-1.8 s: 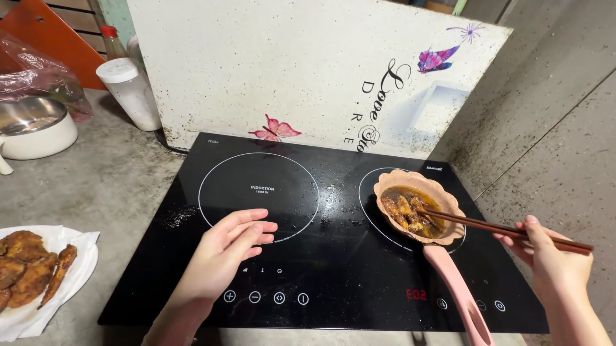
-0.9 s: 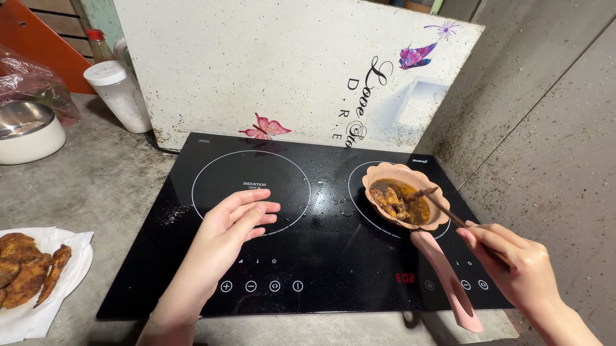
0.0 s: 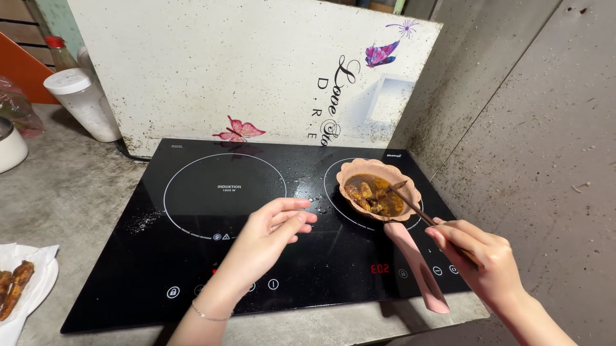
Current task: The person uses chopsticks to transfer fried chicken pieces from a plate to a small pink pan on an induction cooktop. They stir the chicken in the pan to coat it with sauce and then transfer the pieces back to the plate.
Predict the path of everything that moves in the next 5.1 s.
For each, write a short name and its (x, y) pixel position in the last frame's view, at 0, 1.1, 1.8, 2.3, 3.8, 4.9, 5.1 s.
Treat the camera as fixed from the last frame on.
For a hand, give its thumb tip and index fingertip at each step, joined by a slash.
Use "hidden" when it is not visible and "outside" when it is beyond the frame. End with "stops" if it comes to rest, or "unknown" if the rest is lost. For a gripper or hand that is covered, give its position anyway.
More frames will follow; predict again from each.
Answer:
pair of brown wooden chopsticks: (433, 224) (402, 189) outside outside (448, 214) (456, 222) (432, 221)
slender fried chicken piece: (393, 188) (327, 141) outside outside hidden hidden hidden
left hand: (300, 215)/(309, 206) (156, 216)/(176, 198) outside outside (228, 215)/(240, 205) (221, 220)/(232, 210) (230, 220)/(241, 210)
right hand: (436, 238)/(434, 230) (415, 202)/(409, 197) outside outside (474, 201)/(465, 212) (478, 216)/(473, 222) (446, 218)/(442, 217)

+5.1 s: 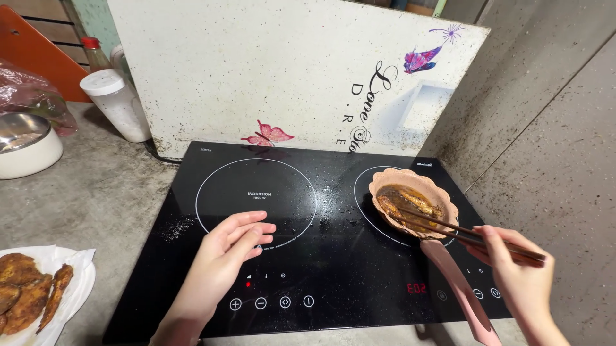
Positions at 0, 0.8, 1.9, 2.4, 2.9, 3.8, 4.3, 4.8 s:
pair of brown wooden chopsticks: (470, 237) (490, 231) (481, 225) (475, 240) (347, 238) outside (182, 172) (488, 203)
small fried chicken piece: (391, 208) (413, 206) (438, 196) (423, 202) (279, 237) outside hidden hidden
left hand: (256, 231)/(266, 218) (265, 227)/(276, 214) (262, 219)/(271, 204) (236, 227)/(248, 211) (31, 287)/(53, 258) outside outside (235, 246)/(248, 230)
right hand: (487, 235)/(481, 233) (534, 220)/(518, 230) (480, 231)/(482, 229) (482, 247)/(481, 241) unknown

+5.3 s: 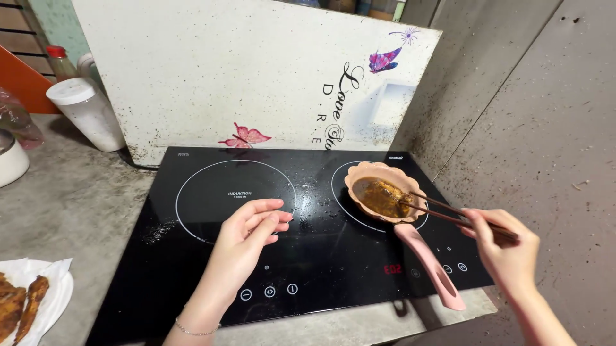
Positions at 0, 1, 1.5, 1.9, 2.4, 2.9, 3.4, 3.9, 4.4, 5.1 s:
pair of brown wooden chopsticks: (460, 217) (465, 194) (465, 207) (460, 209) (457, 211) (456, 210) (458, 219) (437, 203) (436, 197) (451, 202)
fried chicken wing piece: (396, 195) (387, 195) (389, 195) (388, 190) (385, 192) (384, 193) (381, 199) (371, 191) (377, 192) (393, 205)
left hand: (273, 220)/(283, 207) (261, 226)/(269, 214) (262, 221)/(271, 210) (259, 220)/(266, 208) (257, 218)/(267, 206) (252, 222)/(260, 208) (257, 224)/(267, 211) (269, 223)/(278, 210) (272, 222)/(281, 209) (260, 223)/(270, 209)
right hand: (472, 216)/(467, 213) (494, 178)/(487, 188) (500, 194)/(488, 207) (498, 201)/(488, 210) (492, 203)/(483, 211) (490, 201)/(479, 212) (492, 208)/(480, 219) (463, 192)/(452, 202) (460, 182)/(449, 192) (454, 191)/(454, 194)

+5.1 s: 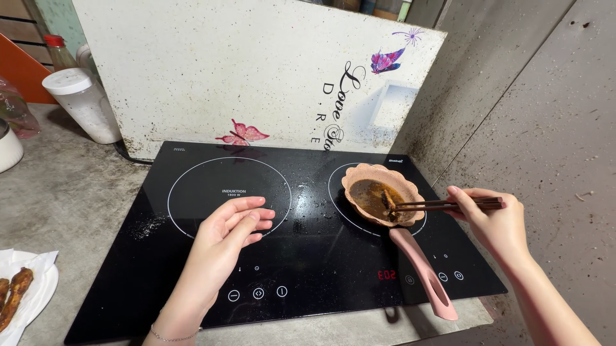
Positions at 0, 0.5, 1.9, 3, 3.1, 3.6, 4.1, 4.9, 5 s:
pair of brown wooden chopsticks: (449, 205) (424, 191) (443, 211) (444, 229) (447, 231) (473, 234) (511, 241) (481, 241) (469, 237)
fried chicken wing piece: (390, 206) (373, 191) (377, 201) (380, 202) (382, 201) (388, 208) stops
left hand: (253, 218)/(265, 204) (256, 217)/(267, 203) (277, 207)/(285, 197) (271, 213)/(280, 202) (270, 215)/(279, 205) (342, 275)/(352, 266) (471, 329)/(459, 274) unknown
right hand: (452, 194)/(451, 198) (427, 183)/(426, 185) (461, 198)/(453, 206) (457, 224)/(452, 226) (459, 224)/(454, 228) (508, 227)/(490, 238) (570, 241)/(550, 247) (530, 240)/(513, 246) (517, 238)/(503, 243)

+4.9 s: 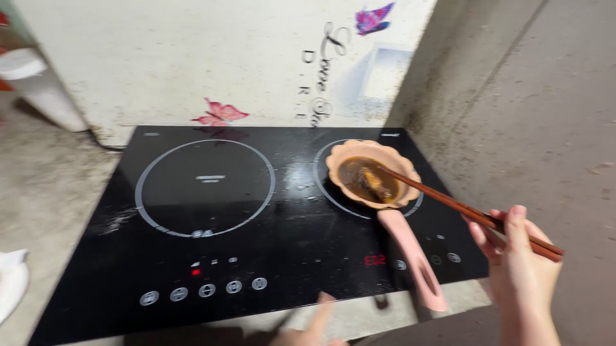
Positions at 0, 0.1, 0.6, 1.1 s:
pair of brown wooden chopsticks: (470, 212) (458, 208) (473, 207) (434, 199)
fried chicken wing piece: (375, 184) (375, 184) (375, 184) (358, 178)
right hand: (522, 210)/(505, 217) (508, 208)/(494, 214) (521, 200)/(507, 209) (477, 188)/(460, 198)

